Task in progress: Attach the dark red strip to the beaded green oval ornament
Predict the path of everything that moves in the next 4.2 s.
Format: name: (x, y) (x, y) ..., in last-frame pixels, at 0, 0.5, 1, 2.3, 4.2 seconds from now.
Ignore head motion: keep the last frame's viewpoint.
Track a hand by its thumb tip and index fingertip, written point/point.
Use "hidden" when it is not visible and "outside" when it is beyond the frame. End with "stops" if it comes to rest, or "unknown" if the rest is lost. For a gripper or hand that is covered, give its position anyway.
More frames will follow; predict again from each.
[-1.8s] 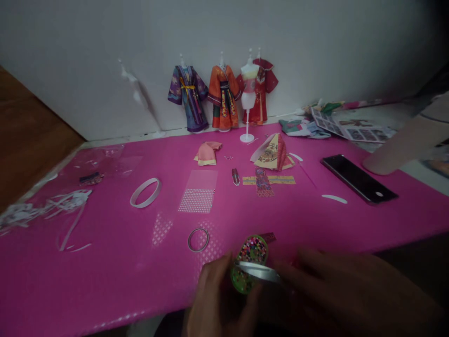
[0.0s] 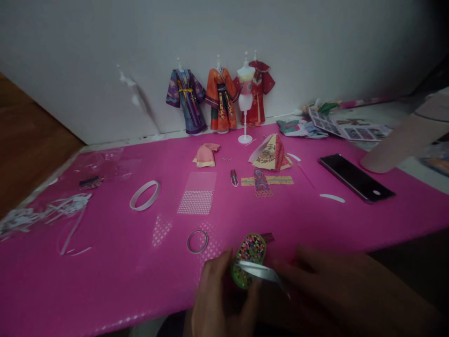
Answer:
green oval ornament with colorful beads: (249, 260) (249, 258) (245, 253) (222, 220) (222, 220)
red-handled scissors: (275, 276) (273, 276) (277, 272) (288, 281) (286, 283)
left hand: (240, 275)/(229, 251) (243, 273)/(232, 250) (240, 268)/(226, 245) (242, 264)/(245, 282) (247, 274)/(241, 294)
right hand: (306, 288)/(281, 281) (302, 288)/(282, 283) (309, 281)/(287, 281) (337, 298)/(295, 281) (321, 311)/(289, 281)

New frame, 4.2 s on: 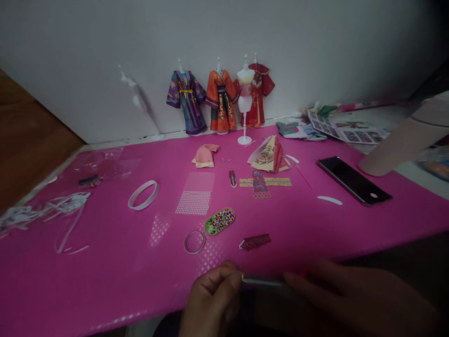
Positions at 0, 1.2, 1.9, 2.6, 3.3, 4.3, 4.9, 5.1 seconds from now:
red-handled scissors: (282, 285) (290, 278) (315, 258) (298, 266) (288, 264) (287, 263) stops
left hand: (243, 275)/(237, 295) (235, 271)/(235, 278) (280, 278)/(275, 246) (242, 277)/(247, 262) (248, 271)/(255, 258) (252, 272)/(255, 259) (250, 273)/(256, 261) (254, 274)/(255, 260)
right hand: (316, 313)/(285, 283) (323, 302)/(294, 276) (340, 281)/(313, 256) (321, 280)/(300, 268) (309, 276)/(293, 273) (307, 272)/(292, 271) stops

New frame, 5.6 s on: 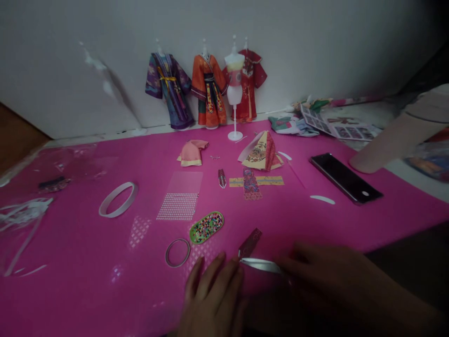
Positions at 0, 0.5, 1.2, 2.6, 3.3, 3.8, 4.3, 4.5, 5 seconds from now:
green oval ornament with colorful beads: (207, 227) (207, 227) (207, 227) (212, 245) (218, 266) (220, 267) (224, 267) stops
red-handled scissors: (279, 269) (282, 261) (280, 259) hidden (285, 256) (281, 260) (274, 267) stops
left hand: (237, 286)/(245, 271) (244, 288)/(243, 270) (230, 279)/(240, 261) (198, 266)/(193, 250) (195, 291)/(190, 272) (198, 291)/(194, 274) (202, 292)/(201, 274) (205, 292)/(203, 274) (205, 290)/(204, 270)

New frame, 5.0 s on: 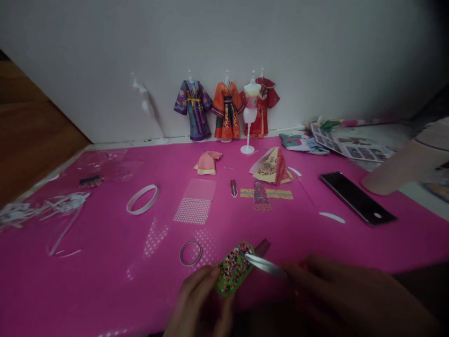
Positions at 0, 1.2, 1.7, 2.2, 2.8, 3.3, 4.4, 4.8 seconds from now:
green oval ornament with colorful beads: (236, 269) (222, 238) (225, 235) stops
red-handled scissors: (282, 273) (288, 274) (290, 281) (291, 283) (289, 281) (288, 281) (290, 280) (290, 277)
left hand: (216, 289)/(216, 270) (214, 254)/(212, 241) (217, 250)/(218, 240) (243, 281)/(252, 272) (244, 280)/(253, 270) (242, 281)/(254, 270) stops
right hand: (308, 282)/(289, 278) (315, 287)/(294, 280) (313, 294)/(296, 291) (313, 288)/(296, 290) (313, 290)/(296, 291) (313, 290)/(297, 295) (315, 293)/(299, 291) (313, 290)/(298, 290)

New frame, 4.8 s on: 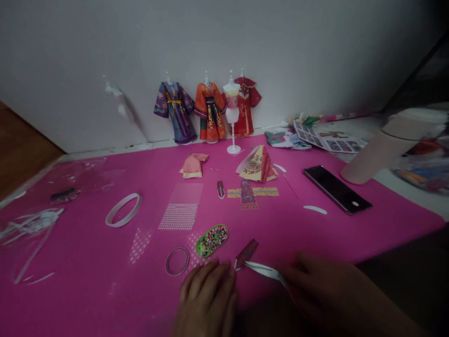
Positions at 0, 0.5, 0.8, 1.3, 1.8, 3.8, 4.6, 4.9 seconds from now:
green oval ornament with colorful beads: (212, 241) (212, 241) (212, 241) (214, 246) (216, 259) (216, 265) stops
red-handled scissors: (278, 274) (277, 274) (276, 274) (277, 271) (268, 274) (253, 273) (259, 261) (258, 263)
left hand: (227, 285)/(239, 274) (226, 284)/(238, 273) (206, 264)/(207, 245) (206, 258)/(209, 241) (208, 276)/(203, 258) (208, 281)/(203, 263) stops
right hand: (299, 285)/(286, 286) (298, 283)/(281, 284) (301, 286)/(282, 283) (299, 285)/(280, 278) (294, 288)/(274, 281) (275, 277)/(257, 275) (283, 276)/(263, 267) (280, 278)/(258, 266)

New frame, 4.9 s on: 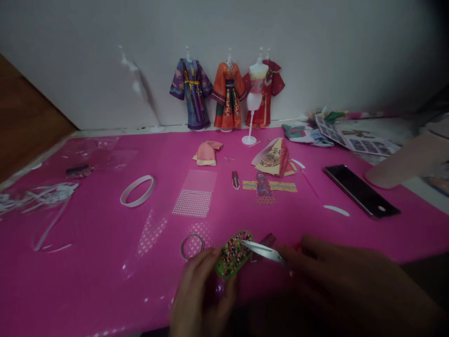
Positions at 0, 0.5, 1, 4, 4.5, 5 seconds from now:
green oval ornament with colorful beads: (234, 254) (234, 254) (235, 255) hidden hidden (258, 222)
red-handled scissors: (279, 256) (275, 254) (270, 266) (284, 216) (286, 217) (288, 222)
right hand: (303, 275)/(279, 260) (298, 274)/(275, 256) (296, 281)/(271, 266) (282, 239)/(274, 225) (282, 243)/(274, 220) (286, 239)/(273, 215)

